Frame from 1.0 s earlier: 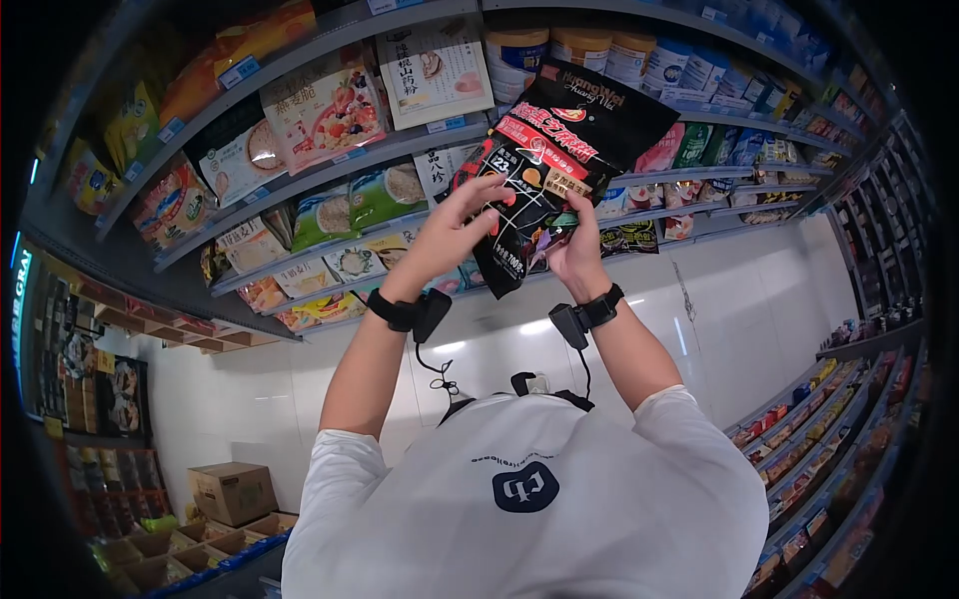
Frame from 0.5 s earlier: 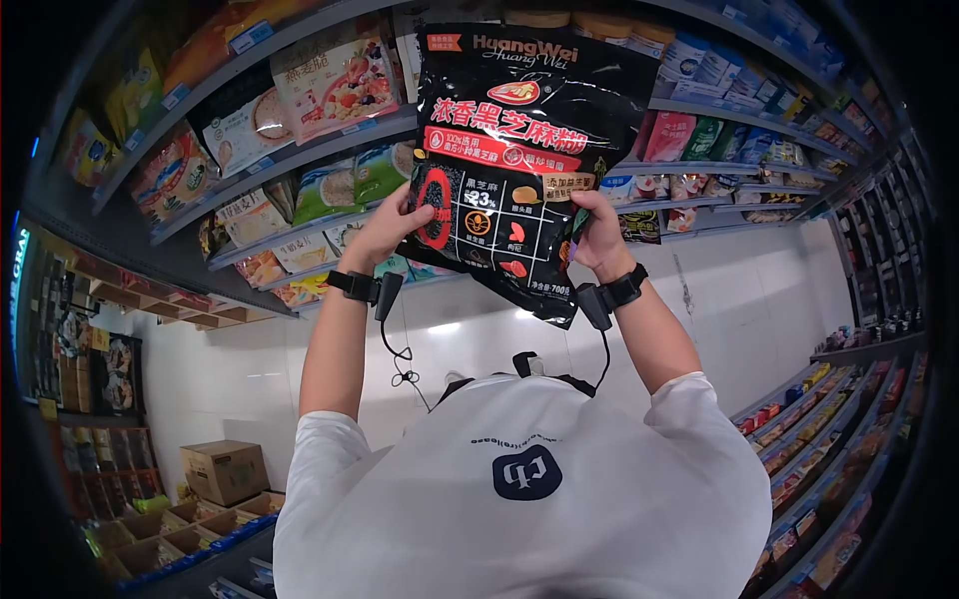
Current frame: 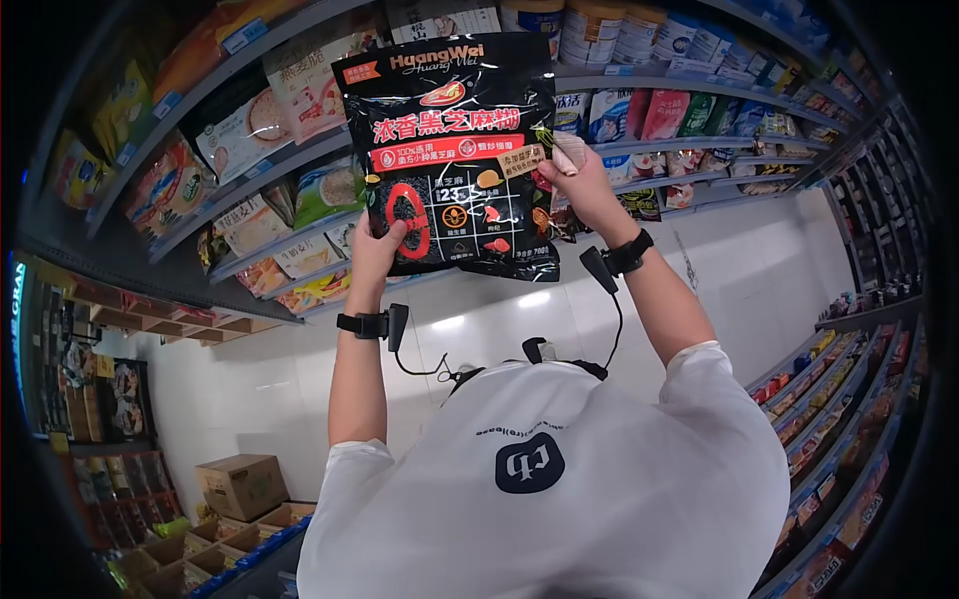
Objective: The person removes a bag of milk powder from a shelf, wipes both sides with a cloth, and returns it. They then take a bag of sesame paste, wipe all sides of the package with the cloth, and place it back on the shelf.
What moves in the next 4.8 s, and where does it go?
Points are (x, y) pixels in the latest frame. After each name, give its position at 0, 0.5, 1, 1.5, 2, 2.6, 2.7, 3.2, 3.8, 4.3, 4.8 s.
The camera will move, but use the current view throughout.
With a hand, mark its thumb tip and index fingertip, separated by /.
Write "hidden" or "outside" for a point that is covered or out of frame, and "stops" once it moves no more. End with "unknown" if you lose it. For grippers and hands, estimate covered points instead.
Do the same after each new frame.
black sesame paste bag: (454, 162) (419, 178) (400, 172) (433, 143) (442, 24) outside outside outside outside stops
pale pink cloth: (565, 156) (537, 169) (527, 175) (554, 152) (593, 48) outside outside outside outside outside outside
left hand: (405, 220)/(394, 202) (395, 246)/(379, 217) (333, 223)/(363, 215) (355, 194)/(381, 206) (365, 80)/(376, 77) outside outside outside outside outside outside
right hand: (539, 165)/(545, 141) (510, 182)/(519, 152) (500, 176)/(513, 150) (526, 149)/(542, 128) (563, 44)/(572, 27) outside outside outside outside outside outside

